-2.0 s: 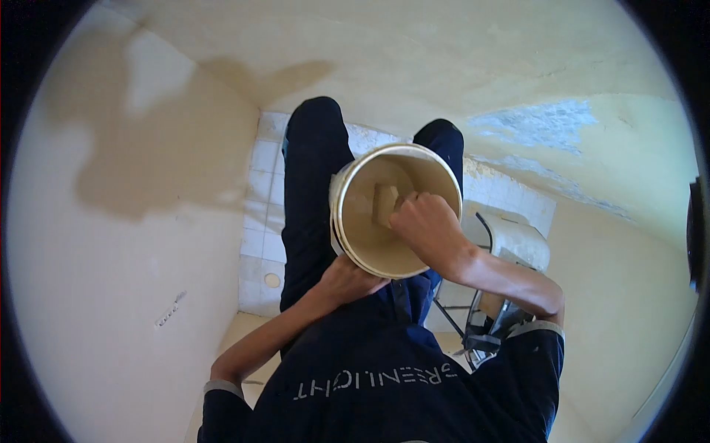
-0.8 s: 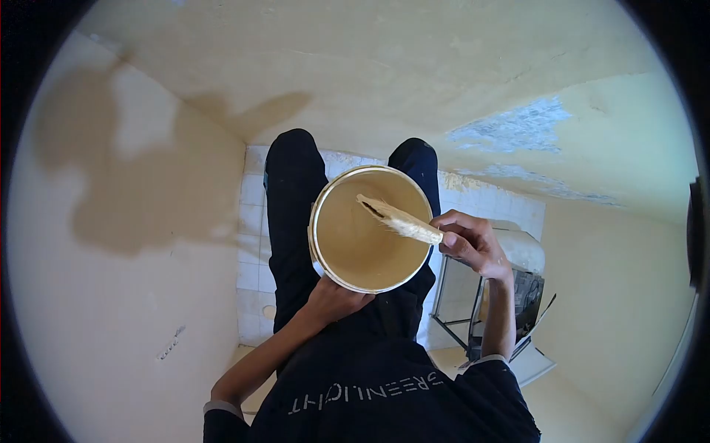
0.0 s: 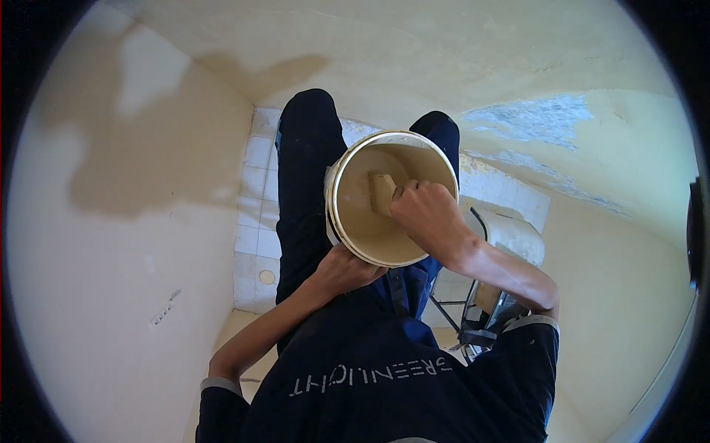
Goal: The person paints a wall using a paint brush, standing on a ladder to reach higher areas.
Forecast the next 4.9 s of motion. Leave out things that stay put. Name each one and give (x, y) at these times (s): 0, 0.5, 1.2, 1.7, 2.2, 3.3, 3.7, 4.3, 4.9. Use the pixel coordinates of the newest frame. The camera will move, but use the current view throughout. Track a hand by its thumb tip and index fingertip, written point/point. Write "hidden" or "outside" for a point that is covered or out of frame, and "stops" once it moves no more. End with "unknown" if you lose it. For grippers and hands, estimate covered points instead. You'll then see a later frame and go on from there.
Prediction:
paint brush: (385, 194) (384, 193) (441, 206) (450, 202) (551, 41) hidden hidden hidden hidden
left hand: (386, 260)/(384, 246) (385, 260)/(384, 247) (386, 262)/(387, 244) (384, 263)/(383, 248) (392, 266)/(398, 255) (386, 265)/(394, 253) (391, 266)/(398, 256) (392, 267)/(400, 260) (395, 267)/(401, 262)
right hand: (417, 208)/(416, 208) (415, 210)/(413, 208) (480, 223)/(476, 213) (489, 219)/(474, 240) (574, 116)/(560, 78) unknown

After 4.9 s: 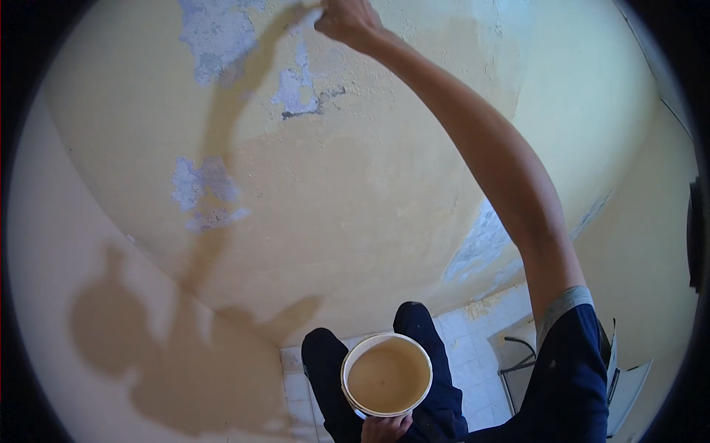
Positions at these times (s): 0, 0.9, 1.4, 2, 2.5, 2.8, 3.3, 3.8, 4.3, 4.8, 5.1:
white paint bucket: (386, 375) (385, 373) (387, 375) (378, 371) (406, 374) (405, 377) (373, 399) (370, 352) (380, 220) (330, 166) (316, 163)
paint brush: (312, 16) (308, 57) (334, 97) (483, 348) (464, 406) (462, 408) (475, 414) (471, 418) (471, 416) (473, 427) (468, 420)
left hand: (409, 413)/(409, 408) (410, 412)/(406, 408) (409, 412)/(408, 408) (401, 421)/(391, 422) (385, 404)/(367, 416) (370, 401)/(334, 422) (305, 400)/(303, 427) (337, 360)/(331, 366) (348, 184)/(337, 186) (264, 68)/(267, 55) (269, 72)/(273, 63)
right hand: (323, 16)/(321, 7) (312, 42)/(317, 35) (348, 138)/(339, 111) (477, 357)/(476, 368) (456, 417)/(452, 424) (453, 418)/(450, 425) (464, 424)/(458, 427) (461, 431)/(452, 431) (459, 430)/(461, 430) (457, 439)/outside (458, 434)/(458, 438)

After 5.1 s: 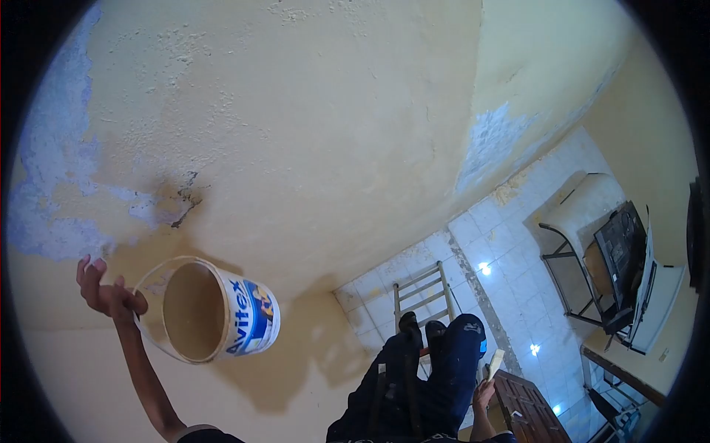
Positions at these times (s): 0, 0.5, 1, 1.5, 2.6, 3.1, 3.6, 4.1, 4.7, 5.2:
white paint bucket: (220, 311) (299, 310) (368, 318) (416, 310) hidden (483, 392) (474, 419) (468, 433) (458, 426) (455, 430)
paint brush: (495, 364) (500, 364) (535, 360) (468, 307) hidden (605, 387) (552, 426) (522, 442) outside (490, 434)
left hand: (119, 286)/(111, 278) (204, 322)/(234, 343) (354, 331)/(365, 342) (412, 322)/(411, 333) unknown
right hand: (486, 379)/(486, 383) (489, 378)/(488, 382) (519, 365)/(508, 365) (441, 335)/(422, 331) unknown

